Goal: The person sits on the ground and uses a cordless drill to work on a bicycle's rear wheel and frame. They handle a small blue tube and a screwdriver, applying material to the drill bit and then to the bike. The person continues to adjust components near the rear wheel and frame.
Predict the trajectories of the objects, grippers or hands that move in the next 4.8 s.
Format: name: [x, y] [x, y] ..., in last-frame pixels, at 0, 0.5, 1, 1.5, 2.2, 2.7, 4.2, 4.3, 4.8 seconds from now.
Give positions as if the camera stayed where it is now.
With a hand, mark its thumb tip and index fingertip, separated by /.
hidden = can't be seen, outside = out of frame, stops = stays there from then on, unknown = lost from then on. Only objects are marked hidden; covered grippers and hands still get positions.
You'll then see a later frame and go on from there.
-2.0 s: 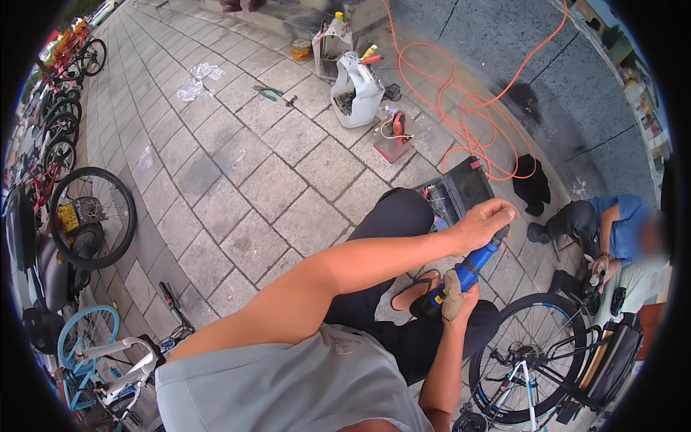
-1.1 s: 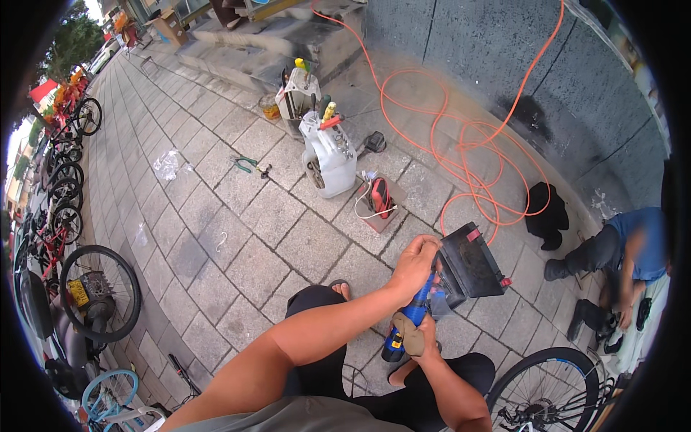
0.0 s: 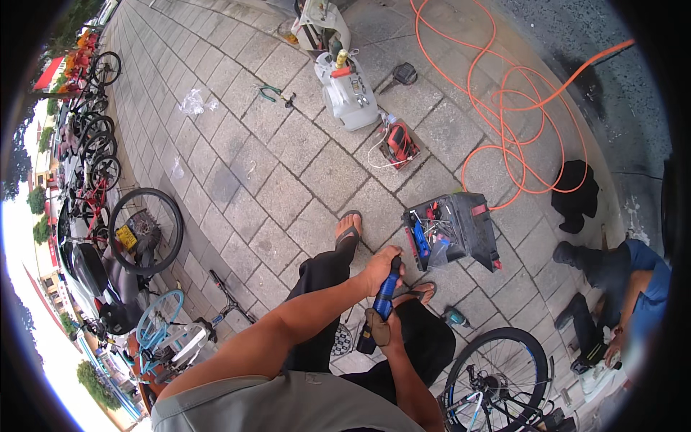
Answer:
blue cordless rotary tool: [383, 300] [306, 314] [184, 154] [197, 1] outside outside [406, 203] [434, 253] [490, 360]
left hand: [399, 248]/[403, 255] [300, 237]/[312, 244] [190, 79]/[200, 83] outside outside outside [445, 229]/[440, 224] [461, 280]/[461, 275] [511, 368]/[510, 364]
right hand: [371, 311]/[369, 309] [301, 337]/[305, 332] [185, 171]/[194, 177] [186, 16]/[195, 23] outside outside outside outside outside

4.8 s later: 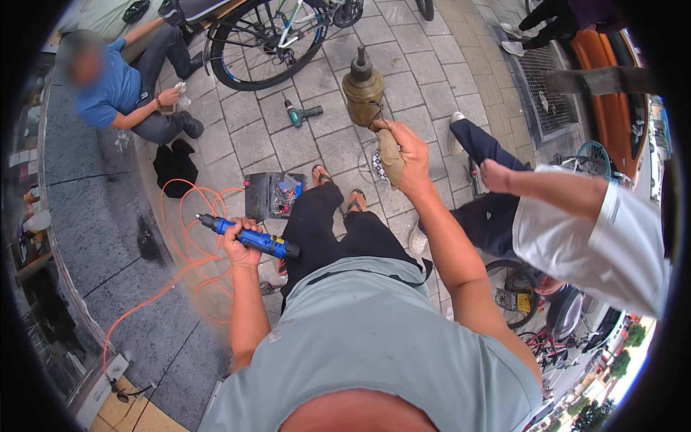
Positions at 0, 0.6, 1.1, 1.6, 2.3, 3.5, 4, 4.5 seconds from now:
blue cordless rotary tool: [250, 238] [253, 127] [282, 114] [292, 106] [306, 105] [308, 99] stops
grimy oil bottle with nozzle: [363, 92] [242, 12] [279, 28] [320, 80] [346, 94] [335, 91] stops
left hand: [238, 222]/[239, 223] [265, 117]/[259, 116] [290, 113]/[281, 113] [299, 107]/[291, 104] [311, 105]/[304, 102] [313, 101]/[306, 97] stops
right hand: [382, 134]/[379, 123] [341, 61]/[333, 59] [340, 54]/[338, 55] [353, 58]/[357, 64] [365, 62]/[372, 63] [358, 59]/[364, 60] stops

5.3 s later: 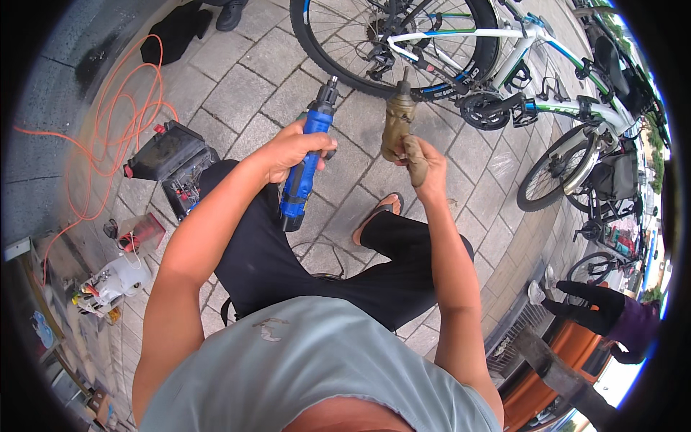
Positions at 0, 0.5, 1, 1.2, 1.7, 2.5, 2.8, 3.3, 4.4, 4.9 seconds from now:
blue cordless rotary tool: [308, 154] [313, 147] [300, 136] [267, 137] [215, 135] [237, 132] [285, 125] [360, 185] [354, 185] [382, 141]
grimy oil bottle with nozzle: [398, 124] [362, 128] [292, 96] [245, 97] [224, 112] [211, 108] stops
left hand: [335, 143]/[328, 140] [337, 127]/[321, 135] [326, 127]/[315, 131] [285, 127]/[284, 140] [229, 127]/[229, 131] [232, 95]/[242, 107] [261, 73]/[275, 95] [231, 46]/[245, 56] [246, 35]/[256, 45] [322, 102]/[341, 102]
right hand: [408, 139]/[400, 139] [357, 149]/[356, 147] [294, 120]/[294, 115] [251, 117]/[251, 112] [242, 127]/[238, 120] [268, 128]/[262, 131] [296, 167]/[302, 136] [376, 193]/[374, 180] [366, 186]/[366, 181] [387, 201]/[403, 161]

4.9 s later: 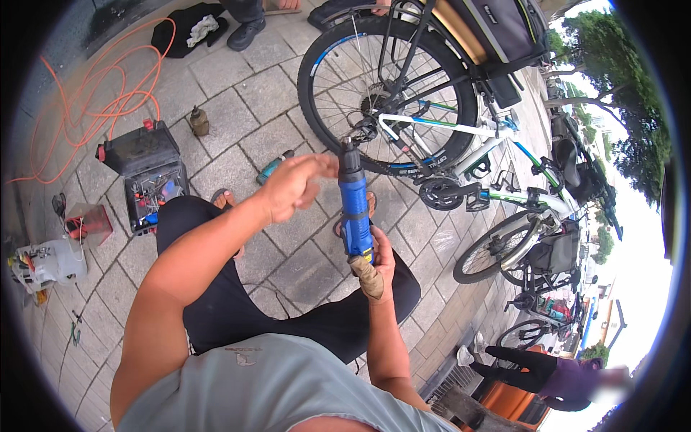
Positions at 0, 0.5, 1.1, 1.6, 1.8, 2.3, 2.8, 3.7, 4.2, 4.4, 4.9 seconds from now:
blue cordless rotary tool: [355, 207] [345, 225] [345, 229] [341, 223] [329, 236] [293, 239] [296, 239] [304, 230] [334, 189] [332, 186] [323, 185]
left hand: [320, 162]/[335, 166] [338, 200]/[354, 209] [335, 209]/[354, 217] [329, 186]/[340, 195] [286, 113]/[296, 118] [264, 87]/[275, 89] [273, 88]/[280, 95] [272, 86]/[276, 93] [343, 194]/[349, 163] [341, 201]/[351, 171] [325, 180]/[337, 172]
right hand: [351, 261]/[368, 228] [330, 247]/[352, 218] [327, 242]/[345, 217] [323, 256]/[339, 229] [331, 261]/[338, 244] [302, 248]/[306, 242] [304, 246]/[310, 240] [315, 243]/[322, 233] [306, 217]/[323, 181] [305, 197]/[315, 172] [301, 194]/[311, 173]

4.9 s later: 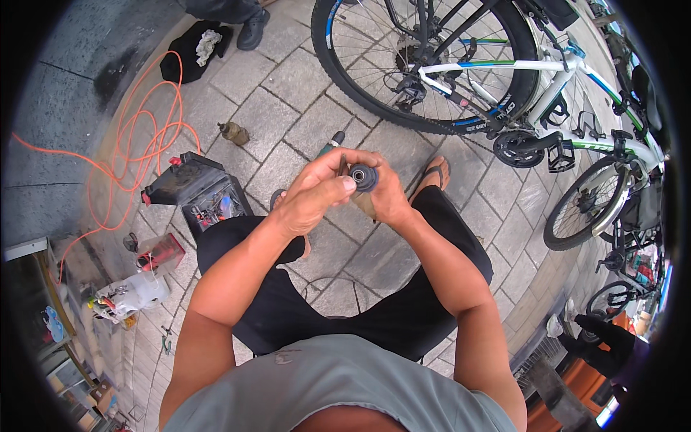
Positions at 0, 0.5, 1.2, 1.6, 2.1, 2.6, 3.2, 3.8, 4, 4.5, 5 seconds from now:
blue cordless rotary tool: [363, 178] [363, 173] [356, 166] [345, 164] [346, 162] [348, 158] [353, 161] [353, 162] [354, 161] [354, 165] [357, 169]
left hand: [348, 184]/[370, 164] [348, 172]/[369, 160] [337, 153]/[358, 150] [320, 143]/[341, 141] [315, 142]/[339, 137] [310, 134]/[343, 133] [320, 145]/[343, 139] [322, 144]/[344, 141] [322, 143]/[345, 140] [323, 147]/[345, 143] [325, 153]/[347, 149]
right hand: [348, 188]/[353, 162] [347, 187]/[352, 159] [344, 180]/[358, 168] [349, 186]/[361, 170] [354, 187]/[366, 169] [355, 182]/[368, 163] [359, 179]/[369, 164] [358, 182]/[368, 165] [358, 181]/[369, 165] [360, 183]/[370, 168] [364, 184]/[372, 168]

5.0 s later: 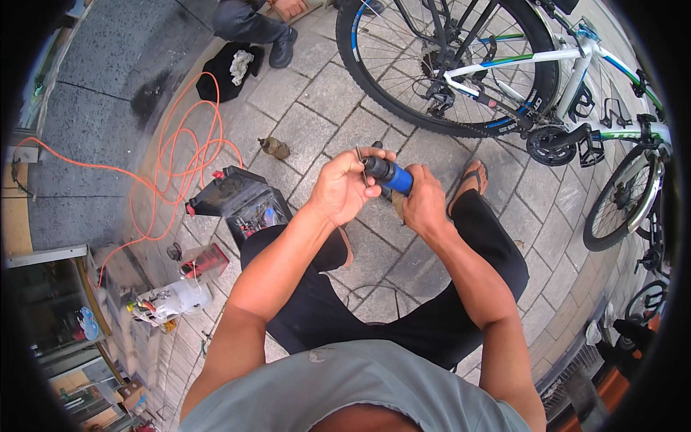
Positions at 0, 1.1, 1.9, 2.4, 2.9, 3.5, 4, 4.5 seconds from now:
blue cordless rotary tool: [392, 176] [395, 171] [394, 173] [393, 173] [402, 174] [395, 215] [400, 180] [395, 168]
left hand: [359, 162]/[379, 157] [363, 159]/[382, 150] [367, 163]/[383, 153] [368, 162]/[382, 152] [387, 151]/[396, 153] [370, 166]/[385, 163] [251, 164]/[272, 157] [330, 189]/[331, 191]
right hand: [401, 191]/[407, 175] [397, 188]/[407, 171] [398, 191]/[408, 172] [397, 192]/[407, 174] [396, 188]/[407, 177] [388, 198]/[396, 170] [375, 197]/[384, 186] [376, 193]/[386, 186]

